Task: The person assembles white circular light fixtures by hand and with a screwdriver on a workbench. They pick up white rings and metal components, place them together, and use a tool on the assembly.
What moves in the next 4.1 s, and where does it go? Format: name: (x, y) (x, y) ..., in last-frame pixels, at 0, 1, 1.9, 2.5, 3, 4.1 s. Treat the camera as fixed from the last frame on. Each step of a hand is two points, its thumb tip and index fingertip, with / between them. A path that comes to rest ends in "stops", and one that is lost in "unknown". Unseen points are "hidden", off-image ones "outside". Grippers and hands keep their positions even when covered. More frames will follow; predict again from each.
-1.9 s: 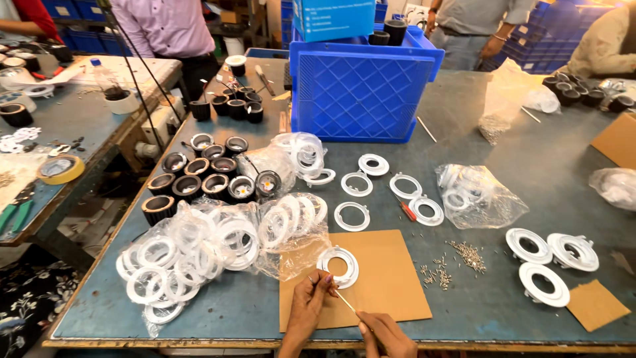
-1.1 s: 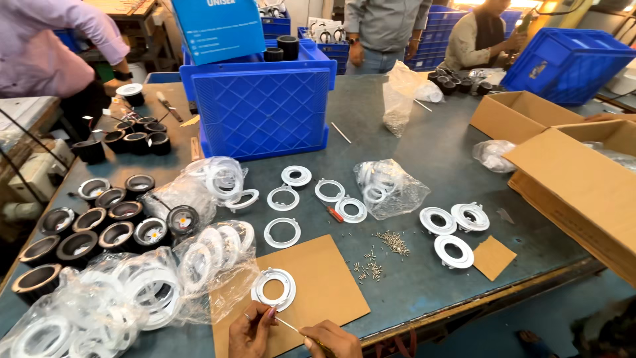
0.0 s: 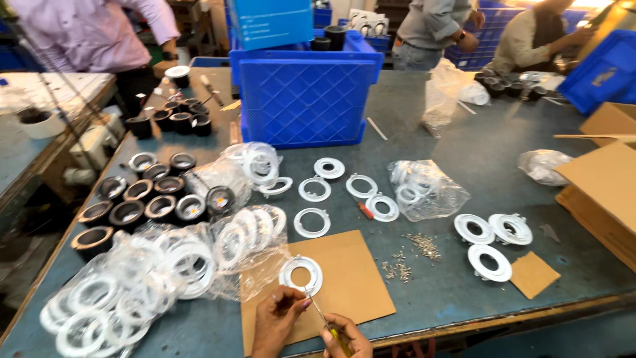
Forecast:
yellow-handled screwdriver: (329, 326) (354, 324) (333, 320) stops
left hand: (306, 302)/(303, 300) (292, 298)/(289, 293) (309, 301)/(309, 286) (309, 300)/(309, 287) stops
right hand: (324, 334)/(327, 318) (353, 330)/(354, 314) (339, 336)/(336, 318) (338, 338)/(335, 320) (338, 338)/(332, 318) (333, 332)/(334, 320)

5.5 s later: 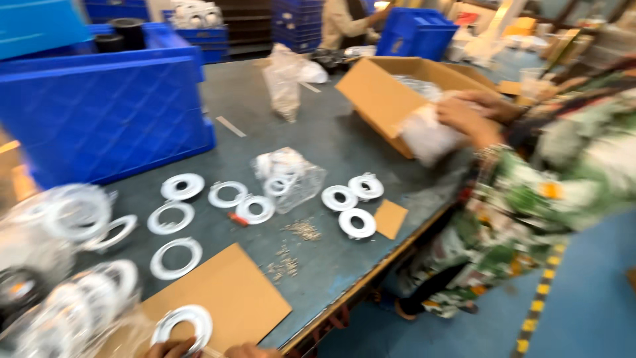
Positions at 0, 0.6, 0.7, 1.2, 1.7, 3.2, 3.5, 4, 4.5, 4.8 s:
white circular light fixture ring: (183, 331) (150, 352) (151, 350) (151, 350) (155, 353) (161, 357) stops
yellow-handled screwdriver: (225, 356) outside outside outside outside outside outside outside outside outside
left hand: (200, 347)/(192, 337) outside/(164, 357) outside/(166, 355) outside/(166, 357) outside outside stops
right hand: outside/(233, 354) outside outside outside outside outside outside outside outside outside

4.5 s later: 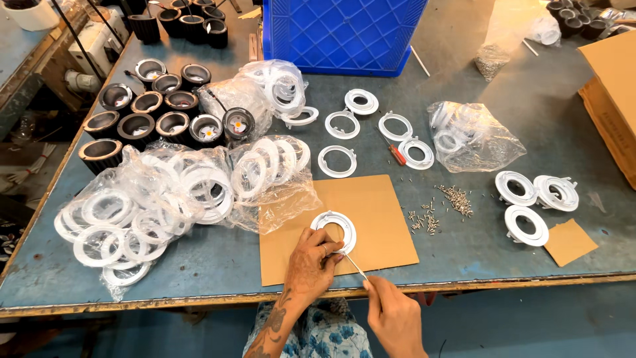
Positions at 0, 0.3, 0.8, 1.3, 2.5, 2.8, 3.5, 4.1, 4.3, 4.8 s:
white circular light fixture ring: (334, 233) (333, 234) (334, 234) (334, 235) (334, 236) (336, 237) (346, 236) (345, 238) (340, 237) (337, 237)
yellow-handled screwdriver: (367, 279) (367, 285) (368, 287) (370, 286) (363, 277) (419, 250) (416, 234) stops
left hand: (339, 258)/(343, 246) (340, 257)/(343, 246) (339, 257)/(343, 247) (340, 258)/(344, 247) (339, 260)/(341, 248) (342, 264)/(342, 238) (362, 259)/(325, 204) (361, 265)/(334, 201) (357, 262)/(328, 201) (350, 263)/(329, 206)
right hand: (368, 284)/(370, 281) (363, 289)/(367, 279) (365, 290)/(370, 283) (365, 290)/(370, 276) (369, 296)/(363, 274) (415, 254)/(417, 238) (414, 235)/(417, 226) stops

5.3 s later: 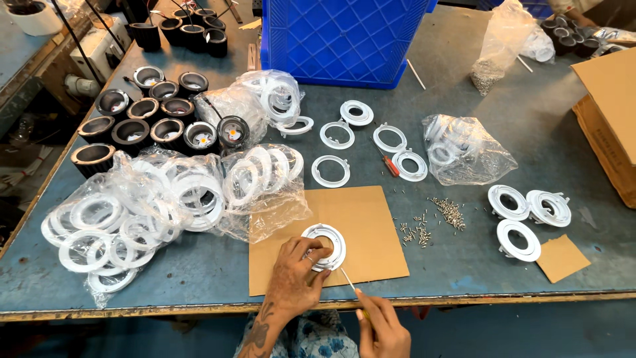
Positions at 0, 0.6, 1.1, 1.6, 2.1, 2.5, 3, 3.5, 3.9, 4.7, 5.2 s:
yellow-handled screwdriver: (359, 296) (347, 295) (347, 295) (353, 289) (355, 287) (359, 293) (357, 307) (353, 302) (350, 302) (344, 302) (349, 315)
left hand: (325, 275)/(329, 254) (324, 275)/(327, 261) (324, 275)/(327, 261) (326, 275)/(327, 265) (326, 272)/(330, 260) (327, 271)/(330, 261) stops
right hand: (362, 312)/(359, 291) (353, 313)/(348, 293) (353, 314)/(349, 294) (360, 305)/(358, 288) (346, 287)/(353, 270) (351, 290)/(358, 274) (351, 303)/(359, 290) (355, 300)/(356, 293) (353, 313)/(345, 292) (351, 320)/(346, 301) (344, 319)/(353, 308)

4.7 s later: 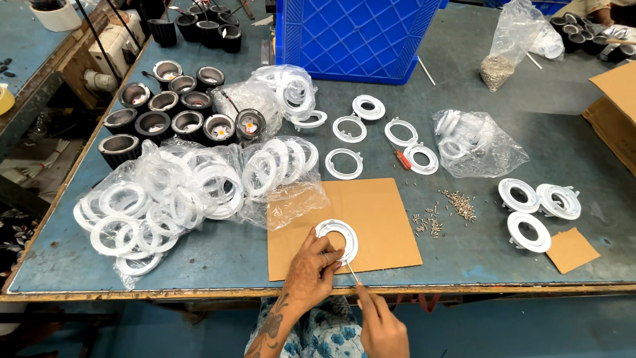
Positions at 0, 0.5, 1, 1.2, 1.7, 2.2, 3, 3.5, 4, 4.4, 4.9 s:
yellow-handled screwdriver: (360, 286) (365, 298) (371, 295) (362, 287) (369, 301) (370, 299) (370, 299) (365, 297) (367, 294) (363, 298) (363, 297)
right hand: (367, 303)/(362, 285) (360, 302)/(369, 291) (361, 296)/(370, 284) (366, 294)/(367, 281) (365, 305)/(375, 291) (362, 297)/(373, 284) (363, 300)/(369, 286) (372, 295)/(363, 308) (366, 298)/(369, 297) (370, 298)/(360, 306) (366, 294)/(363, 314)

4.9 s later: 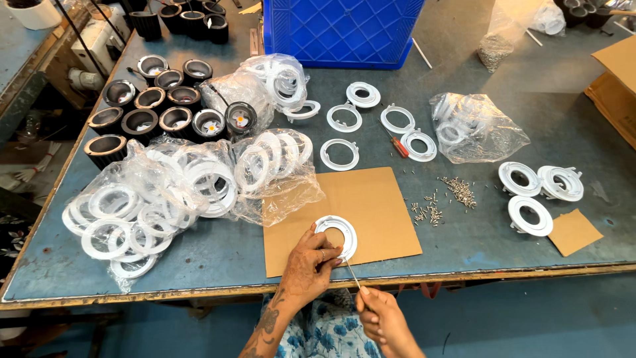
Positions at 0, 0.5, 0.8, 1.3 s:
yellow-handled screwdriver: (361, 290) (362, 288) (355, 289) (409, 265)
right hand: (364, 288)/(361, 308) (362, 293)/(364, 294) (359, 288)/(358, 311) (406, 268)/(400, 280)

